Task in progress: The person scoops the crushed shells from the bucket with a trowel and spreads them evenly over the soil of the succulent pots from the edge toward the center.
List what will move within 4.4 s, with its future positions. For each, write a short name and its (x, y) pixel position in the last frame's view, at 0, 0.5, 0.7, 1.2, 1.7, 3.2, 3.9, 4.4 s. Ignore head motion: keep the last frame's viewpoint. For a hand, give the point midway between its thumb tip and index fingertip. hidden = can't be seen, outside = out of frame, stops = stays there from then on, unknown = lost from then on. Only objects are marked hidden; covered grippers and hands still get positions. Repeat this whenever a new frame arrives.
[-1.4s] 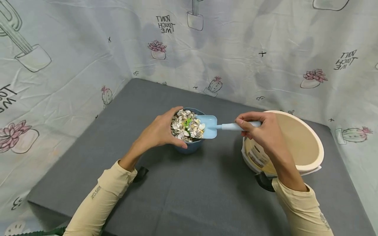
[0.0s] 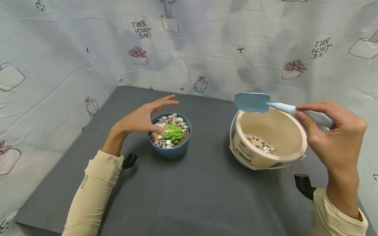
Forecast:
light blue trowel: (275, 106) (268, 135) (264, 133) (263, 132) (281, 131) (193, 126) (204, 119) (291, 120)
left hand: (173, 120) (241, 140) (241, 140) (240, 143) (226, 142) (161, 134) (159, 132) (228, 128)
right hand: (293, 110) (274, 134) (271, 133) (274, 123) (305, 127) (206, 121) (226, 119) (305, 116)

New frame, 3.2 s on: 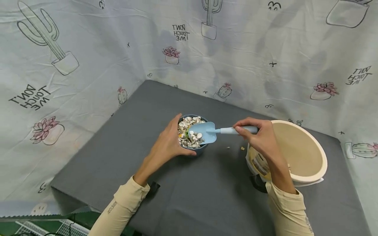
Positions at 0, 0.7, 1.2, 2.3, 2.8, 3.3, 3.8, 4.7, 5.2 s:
light blue trowel: (220, 131) (236, 126) (323, 141) (282, 147) (294, 145) (303, 138) (240, 126) (216, 126) (214, 125)
left hand: (186, 134) (184, 132) (256, 139) (264, 148) (264, 147) (237, 119) (190, 131) (182, 130) (182, 130)
right hand: (234, 129) (258, 130) (339, 140) (293, 137) (316, 139) (328, 134) (260, 121) (232, 121) (234, 125)

